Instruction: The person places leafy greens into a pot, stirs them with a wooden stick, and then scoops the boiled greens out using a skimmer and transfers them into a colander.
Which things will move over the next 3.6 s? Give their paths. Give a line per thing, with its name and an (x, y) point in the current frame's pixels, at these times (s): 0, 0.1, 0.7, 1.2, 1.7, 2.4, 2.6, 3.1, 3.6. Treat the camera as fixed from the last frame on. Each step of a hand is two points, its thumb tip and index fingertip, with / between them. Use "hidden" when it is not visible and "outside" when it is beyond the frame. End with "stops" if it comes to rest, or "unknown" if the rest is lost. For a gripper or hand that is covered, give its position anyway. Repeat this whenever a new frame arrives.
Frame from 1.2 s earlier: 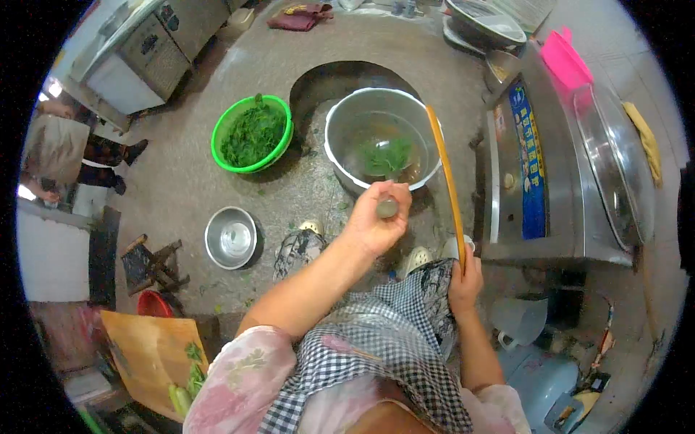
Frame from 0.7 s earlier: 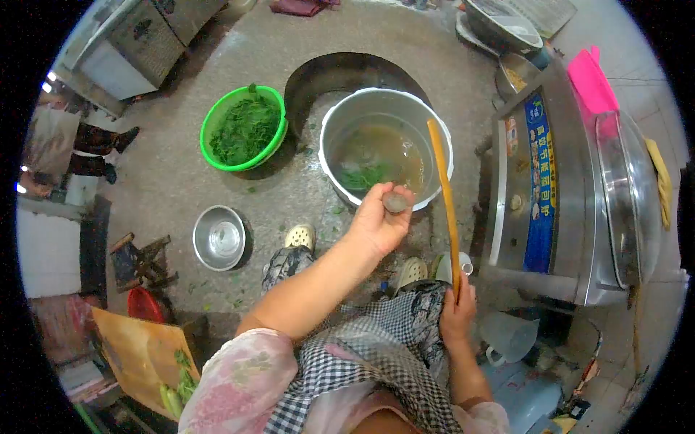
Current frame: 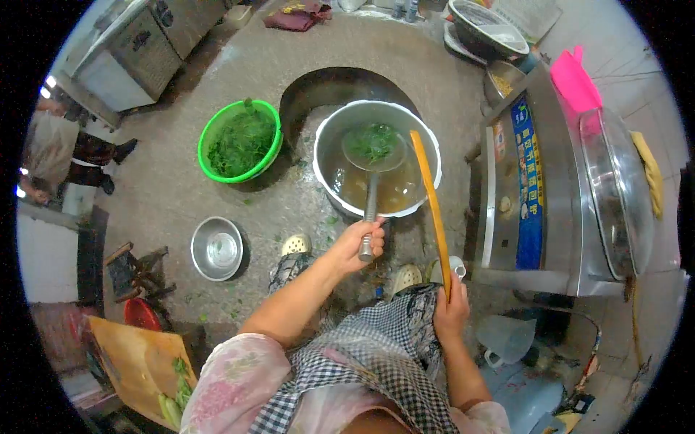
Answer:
metal mesh skimmer: (374, 176) (368, 178) (332, 220) (326, 220) (285, 189) (209, 149) (180, 137) (320, 177) (378, 216)
long wooden stick: (435, 212) (435, 214) (431, 218) (429, 221) (429, 218) (422, 210) (421, 210) (438, 218) (443, 219)
clump of boiled leafy greens: (375, 143) (370, 141) (351, 175) (340, 178) (295, 128) hidden hidden hidden hidden
left hand: (377, 224)/(381, 221) (365, 232)/(370, 228) (304, 281)/(319, 272) (303, 278)/(315, 268) (266, 273)/(282, 254) (220, 204)/(209, 193) (203, 196)/(198, 187) (294, 241)/(316, 228) (344, 232)/(355, 253)

